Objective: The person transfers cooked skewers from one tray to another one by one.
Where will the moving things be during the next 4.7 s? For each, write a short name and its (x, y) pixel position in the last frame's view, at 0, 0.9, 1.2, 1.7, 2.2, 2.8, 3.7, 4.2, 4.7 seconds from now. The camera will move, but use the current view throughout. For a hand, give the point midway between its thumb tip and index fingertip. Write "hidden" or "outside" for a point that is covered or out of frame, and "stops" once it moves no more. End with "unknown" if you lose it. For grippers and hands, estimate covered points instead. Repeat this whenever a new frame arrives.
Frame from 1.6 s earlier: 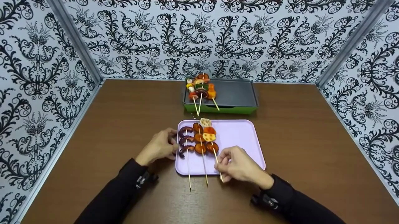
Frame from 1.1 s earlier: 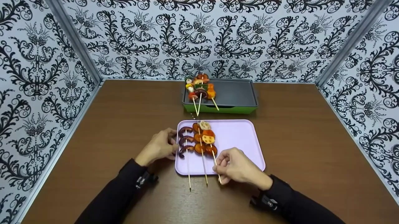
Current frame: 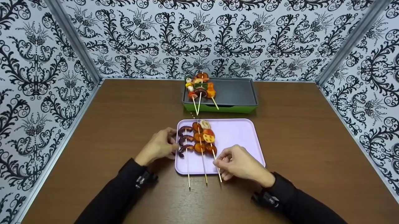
right hand: (216, 166) (221, 151) (224, 143) (228, 125) (214, 108) (200, 106) (198, 108) (199, 108) (201, 106)

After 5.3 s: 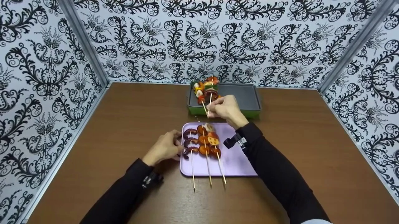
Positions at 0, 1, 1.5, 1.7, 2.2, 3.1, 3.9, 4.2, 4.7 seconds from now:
shrimp, green pepper and octopus skewer: (211, 88) (220, 96) (222, 107) (222, 110) (224, 118) (224, 134) (225, 142) stops
right hand: (211, 110) (221, 124) (224, 138) (226, 143) (228, 152) (231, 168) (231, 174) (230, 176) (227, 176)

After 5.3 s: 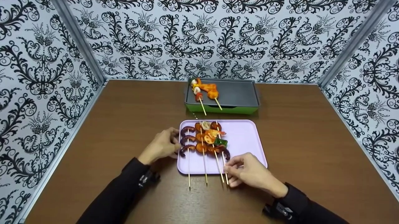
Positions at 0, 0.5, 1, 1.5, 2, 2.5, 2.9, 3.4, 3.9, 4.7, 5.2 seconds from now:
right hand: (226, 172) (229, 165) (234, 155) (239, 143) (236, 127) (226, 114) (221, 105) (217, 104) (218, 104) (227, 108) (229, 115)

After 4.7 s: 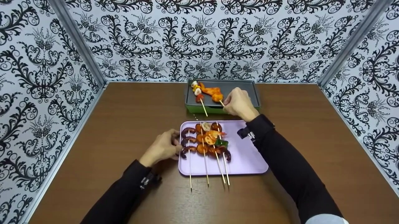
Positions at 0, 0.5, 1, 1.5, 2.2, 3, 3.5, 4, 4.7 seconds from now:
orange chicken wing skewer: (214, 93) (218, 96) (218, 96) (219, 94) (223, 102) (229, 116) (232, 130) (232, 137) (232, 141)
right hand: (227, 109) (230, 116) (230, 117) (228, 119) (232, 129) (240, 148) (244, 160) (245, 167) (242, 173)

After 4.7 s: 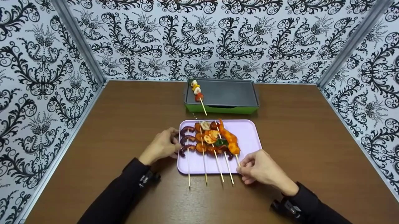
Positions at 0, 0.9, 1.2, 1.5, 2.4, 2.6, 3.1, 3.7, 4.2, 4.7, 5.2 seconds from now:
right hand: (240, 172) (241, 167) (242, 159) (246, 152) (243, 125) (238, 119) (226, 107) (212, 103) (203, 103) stops

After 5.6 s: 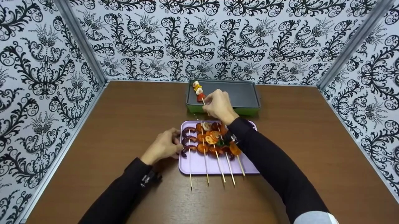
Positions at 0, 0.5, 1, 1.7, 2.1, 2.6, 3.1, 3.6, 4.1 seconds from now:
mushroom and pepper skewer: (199, 91) (200, 91) (201, 92) (202, 92) (205, 90) (210, 91) (216, 92) (223, 97) (231, 102)
right hand: (205, 106) (207, 107) (209, 110) (212, 111) (213, 111) (218, 113) (223, 116) (230, 122) (236, 129)

